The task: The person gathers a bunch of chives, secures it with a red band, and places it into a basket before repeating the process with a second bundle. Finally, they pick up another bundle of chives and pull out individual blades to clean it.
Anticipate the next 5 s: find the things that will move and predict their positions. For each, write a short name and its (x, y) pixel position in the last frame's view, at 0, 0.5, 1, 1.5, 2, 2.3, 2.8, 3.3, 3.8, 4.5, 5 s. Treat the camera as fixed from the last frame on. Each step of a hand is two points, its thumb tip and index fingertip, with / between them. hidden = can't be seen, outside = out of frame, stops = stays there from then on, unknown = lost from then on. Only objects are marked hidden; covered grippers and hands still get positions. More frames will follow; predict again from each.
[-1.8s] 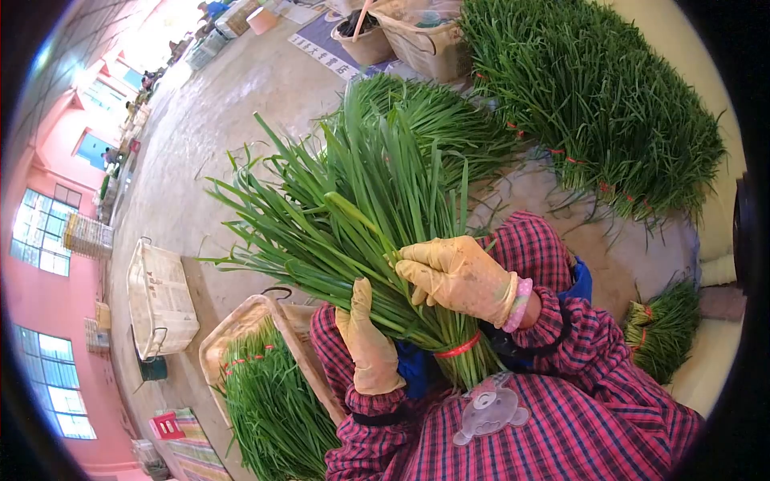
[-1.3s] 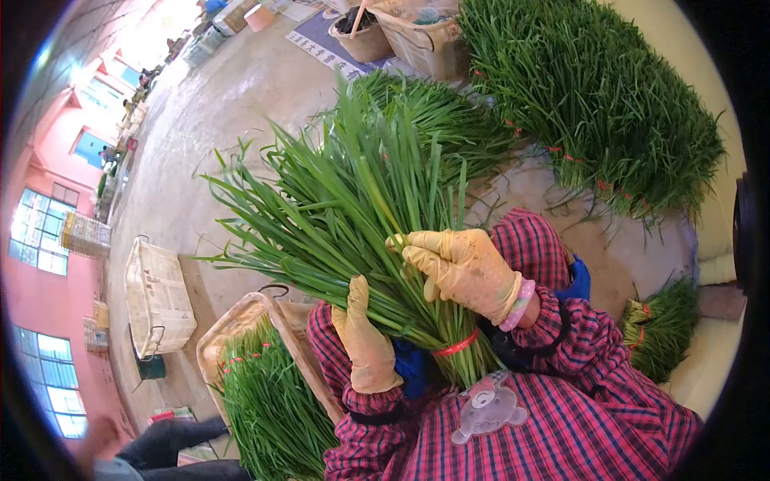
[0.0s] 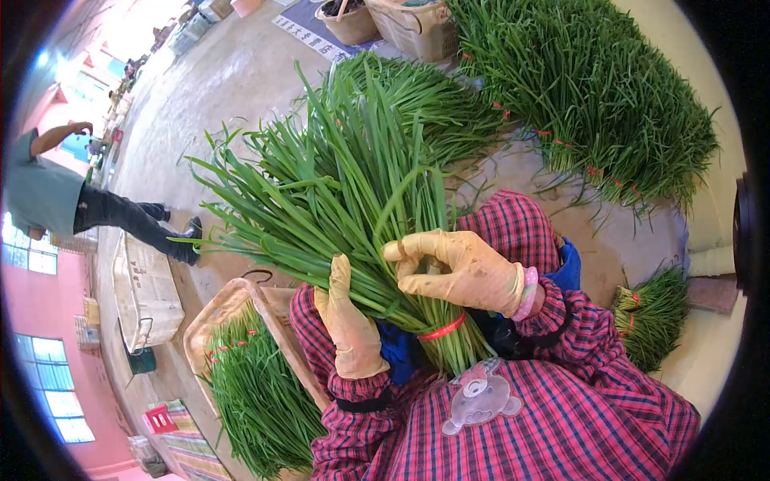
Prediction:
chive bundle with red band: (355, 226) (353, 230) (350, 233) (347, 235) (350, 233) (351, 232) (351, 239) (358, 231) (363, 221) (342, 229) (367, 363)
yellowed chive blade: (389, 207) (394, 208) (377, 184) hidden hidden hidden (240, 62) hidden hidden hidden hidden
right hand: (406, 281)/(394, 256) (410, 297)/(415, 283) (388, 240)/(391, 237) (394, 284)/(402, 259) (401, 289)/(412, 286) (407, 278)/(411, 281) (186, 172)/(193, 182) (418, 233)/(417, 206) (443, 141)/(442, 144) (403, 191)/(415, 176) (424, 388)/(411, 353)

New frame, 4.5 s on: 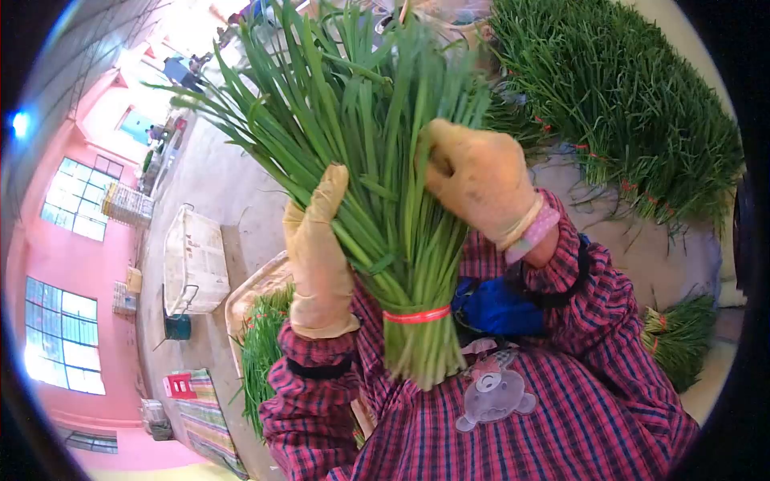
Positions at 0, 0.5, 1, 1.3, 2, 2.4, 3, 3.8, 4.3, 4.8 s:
chive bundle with red band: (379, 180) (387, 305) (390, 310) (377, 309) (389, 299) (395, 289) (428, 287) (387, 292) (380, 301) (391, 305)
left hand: (335, 169)/(340, 156) (353, 300)/(363, 284) (353, 307)/(356, 285) (290, 294)/(286, 283) (303, 280)/(305, 283) (334, 275)/(326, 253) (408, 307)/(357, 264) (372, 331)/(343, 293) stops
right hand: (426, 159)/(436, 150) (432, 337)/(426, 304) (419, 311)/(411, 289) (400, 337)/(392, 313) (406, 327)/(400, 309) (407, 328)/(400, 307) (465, 273)/(462, 261) (387, 331)/(380, 312) (379, 254)/(385, 253) (414, 354)/(407, 333)

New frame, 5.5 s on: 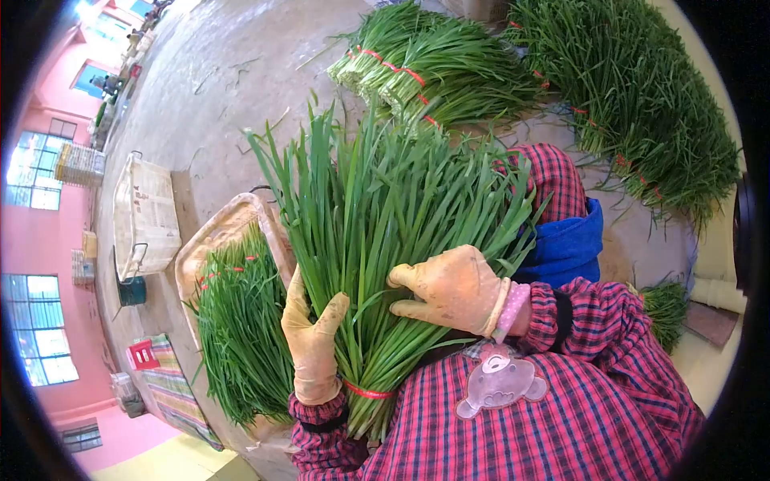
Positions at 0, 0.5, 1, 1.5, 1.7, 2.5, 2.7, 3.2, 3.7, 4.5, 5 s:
chive bundle with red band: (379, 259) (378, 262) (375, 258) (374, 257) (370, 260) (374, 257) (386, 255) (394, 252) (379, 253) (379, 250) (399, 236)
left hand: (347, 297)/(311, 255) (358, 314)/(311, 256) (353, 314)/(308, 262) (351, 315)/(306, 263) (347, 315)/(305, 266) (325, 315)/(298, 272) (348, 307)/(297, 256) (350, 291)/(313, 244) (349, 295)/(305, 245) (346, 298)/(301, 251) (400, 329)/(342, 270)
right hand: (398, 308)/(409, 285) (396, 274)/(403, 265) (371, 305)/(378, 287) (366, 304)/(379, 288) (384, 254)/(385, 254) (436, 339)/(410, 293) (437, 312)/(408, 296) (445, 320)/(430, 281) (398, 270)/(415, 247) (464, 149)/(475, 157) (414, 303)/(398, 251)

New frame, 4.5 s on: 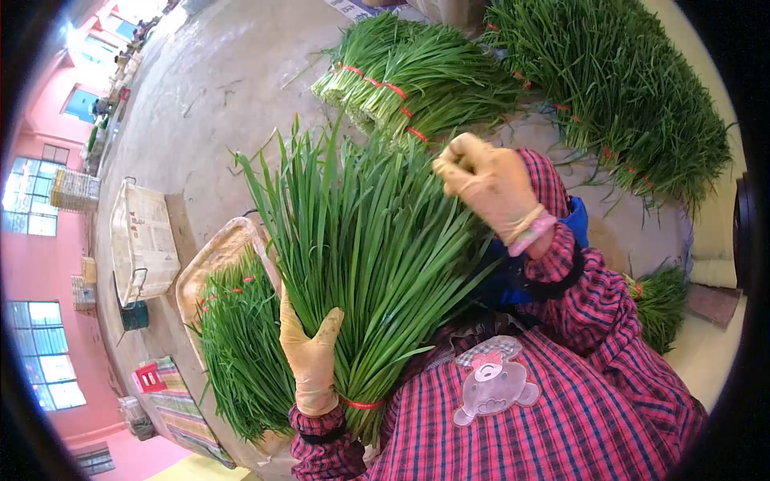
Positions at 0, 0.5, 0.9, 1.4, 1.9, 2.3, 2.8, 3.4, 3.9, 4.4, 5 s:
chive bundle with red band: (367, 267) (381, 255) (388, 271) (389, 252) (363, 262) (360, 267) (362, 262) (354, 264) (349, 273) (358, 273) (341, 278)
left hand: (338, 314)/(293, 272) (390, 341)/(329, 291) (274, 350)/(246, 311) (346, 323)/(346, 296) (335, 316)/(320, 290) (335, 316)/(321, 288) (331, 315)/(321, 288) (346, 322)/(309, 271) (302, 308)/(299, 289) (329, 345)/(296, 297) (338, 403)/(330, 365)
right hand: (440, 164)/(452, 171) (398, 318)/(383, 269) (431, 292)/(403, 277) (424, 283)/(404, 271) (466, 171)/(458, 140) (376, 265)/(377, 252) (501, 69)/(483, 74) (347, 239)/(338, 207) (416, 232)/(409, 208) (511, 124)/(524, 75) (472, 187)/(467, 135)

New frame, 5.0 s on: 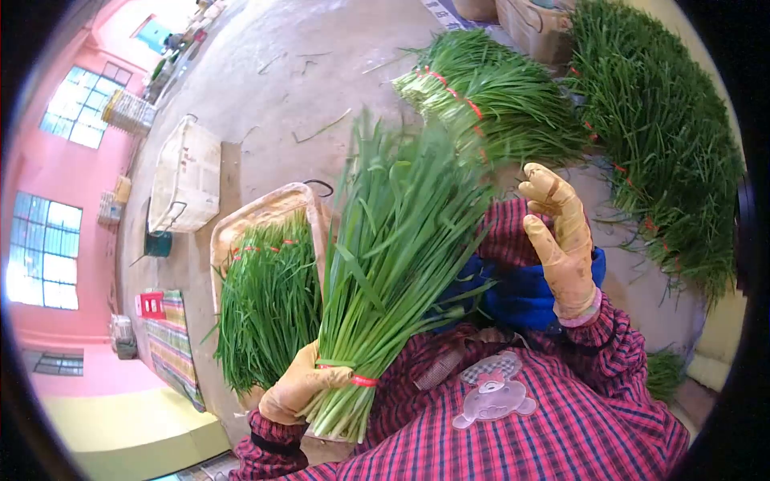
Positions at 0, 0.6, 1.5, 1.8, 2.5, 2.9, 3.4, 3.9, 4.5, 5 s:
chive bundle with red band: (391, 265) (393, 216) (362, 180) (324, 181) (315, 214) (333, 210) (360, 209) (372, 208) (399, 192) (406, 175)
left hand: (354, 374)/(355, 339) (302, 275)/(350, 264) (410, 214)/(369, 169) (337, 217)/(302, 170) (352, 224)/(315, 199) (380, 219)/(345, 195) (400, 226)/(361, 195) (413, 218)/(362, 187) (424, 214)/(347, 182) (428, 208)/(356, 174)
right hand: (526, 221)/(535, 177) (389, 290)/(330, 236) (376, 235)/(338, 133) (405, 253)/(394, 136) (378, 238)/(346, 154) (235, 240)/(211, 227) (297, 226)/(283, 217) (299, 224)/(292, 222) (314, 195)/(303, 190) (256, 56)/(243, 45)

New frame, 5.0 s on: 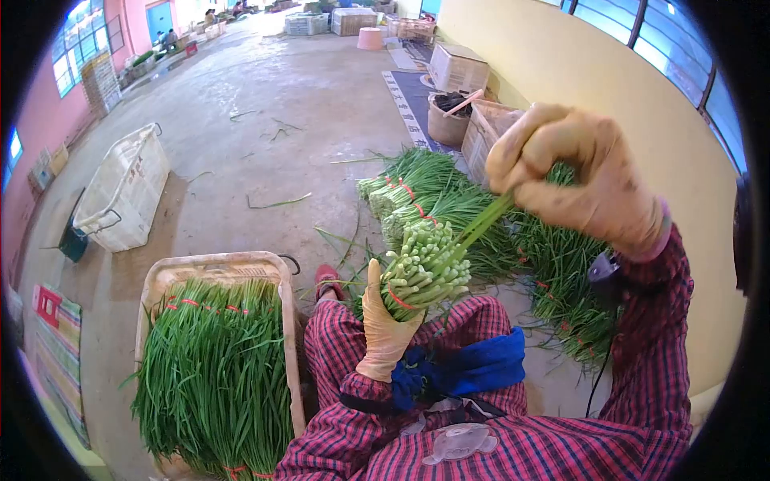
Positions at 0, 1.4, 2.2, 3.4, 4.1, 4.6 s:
chive bundle with red band: (419, 277) (408, 291) (413, 282) (407, 297) (422, 285) (417, 281)
long green chive blade: hidden hidden hidden hidden (515, 162) (483, 80)
left hand: (427, 306)/(375, 266) (427, 313)/(383, 270) (422, 314)/(383, 271) (425, 310)/(382, 268) (426, 312)/(384, 268) (422, 314)/(391, 274)
right hand: (520, 188)/(543, 191) (443, 275)/(433, 268) (527, 75)/(529, 55) (425, 276)/(439, 268) (572, 86)/(576, 84) (583, 3)/(574, 3)

